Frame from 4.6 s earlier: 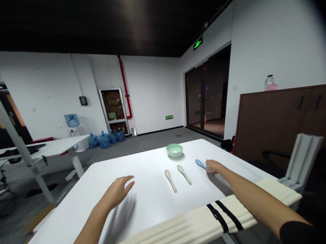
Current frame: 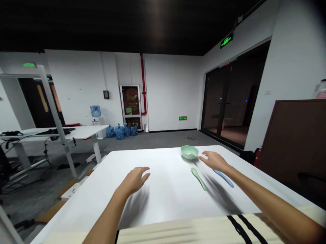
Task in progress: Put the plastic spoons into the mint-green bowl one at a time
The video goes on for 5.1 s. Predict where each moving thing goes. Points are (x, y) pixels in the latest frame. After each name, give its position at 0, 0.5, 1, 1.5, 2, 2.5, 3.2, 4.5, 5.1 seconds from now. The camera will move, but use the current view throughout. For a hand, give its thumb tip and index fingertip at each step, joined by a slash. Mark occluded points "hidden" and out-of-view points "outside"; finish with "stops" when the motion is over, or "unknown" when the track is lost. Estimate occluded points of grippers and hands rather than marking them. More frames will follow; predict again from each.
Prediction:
beige plastic spoon: (193, 156) (193, 156) (193, 156) (191, 153) (189, 151) (200, 159) (206, 175) hidden (208, 177)
green plastic spoon: (199, 178) (199, 178) (199, 178) (199, 178) (199, 178) (199, 178) (199, 178) (194, 175) (186, 178)
right hand: (200, 156)/(202, 154) (202, 170)/(203, 163) (196, 154)/(199, 154) (191, 152)/(193, 152) (191, 151)/(194, 152) (202, 164)/(207, 170) (209, 182)/(210, 183) (196, 178)/(198, 178) (188, 182)/(192, 186)

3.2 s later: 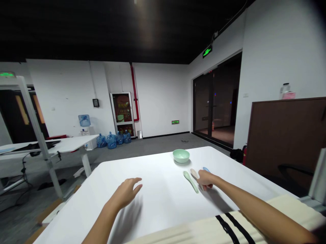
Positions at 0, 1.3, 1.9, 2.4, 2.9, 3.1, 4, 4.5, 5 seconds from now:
green plastic spoon: (191, 181) (186, 179) (178, 183) stops
right hand: (200, 184)/(202, 185) (188, 182)/(190, 181) (181, 187)/(184, 191) (180, 188)/(184, 190) unknown

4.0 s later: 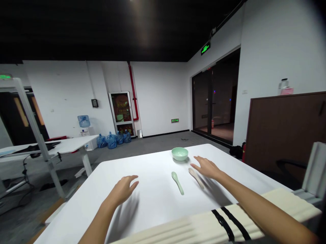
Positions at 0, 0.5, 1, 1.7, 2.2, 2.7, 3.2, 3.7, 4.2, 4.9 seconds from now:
beige plastic spoon: (196, 178) (196, 178) (195, 177) (183, 155) (179, 153) (180, 155) (182, 156) stops
right hand: (192, 164)/(194, 157) (193, 165)/(196, 161) (198, 180)/(201, 177) (187, 157)/(190, 160) (179, 153)/(182, 153) (179, 153)/(183, 154) (186, 159)/(189, 152) (190, 166)/(192, 159) (190, 166)/(193, 160) (182, 151)/(185, 152)

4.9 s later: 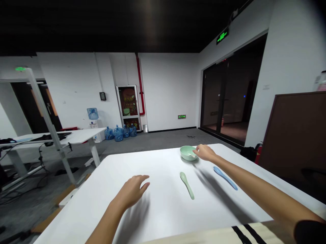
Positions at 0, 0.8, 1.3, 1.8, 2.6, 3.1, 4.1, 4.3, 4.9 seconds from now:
beige plastic spoon: (193, 156) (189, 153) (209, 150) (227, 166) (233, 174) (235, 177) (240, 180) stops
blue plastic spoon: (225, 177) (225, 177) (225, 177) (225, 177) (225, 177) (225, 177) (225, 177) (228, 178) (213, 181)
right hand: (194, 151)/(197, 153) (189, 154)/(192, 152) (210, 155)/(216, 162) (227, 172)/(232, 175) (235, 179)/(236, 180) (236, 181)/(237, 181) (227, 172)/(231, 173) (225, 177)/(225, 175) (212, 180)/(218, 185)

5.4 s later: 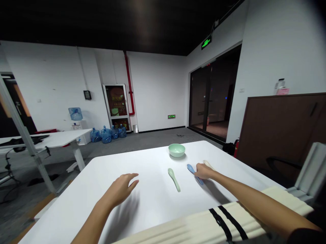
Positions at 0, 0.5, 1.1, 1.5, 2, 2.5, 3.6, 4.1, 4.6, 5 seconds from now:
beige plastic spoon: (210, 167) (210, 167) (210, 167) (210, 167) (210, 167) (212, 169) (178, 150) (178, 153) stops
right hand: (196, 175)/(200, 178) (195, 172)/(200, 175) (187, 162)/(187, 153) (187, 166)/(187, 156) (193, 156)/(195, 156) (212, 171)/(215, 168) (180, 151)/(182, 149) (179, 151)/(182, 152) (188, 153)/(190, 149) (192, 167)/(193, 160)

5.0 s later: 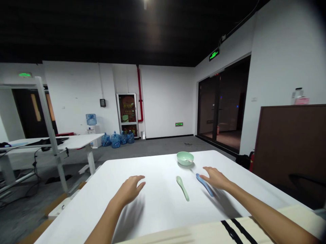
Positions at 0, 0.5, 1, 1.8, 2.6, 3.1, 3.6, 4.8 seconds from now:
beige plastic spoon: (189, 161) (189, 161) (189, 161) (186, 160) (186, 156) (185, 174) (187, 181) (187, 184)
right hand: (201, 175)/(203, 169) (202, 175)/(204, 168) (202, 175)/(204, 169) (186, 157)/(189, 157) (187, 158)/(190, 161) (186, 180)/(190, 182) (190, 187)/(192, 188) (187, 181)/(192, 185)

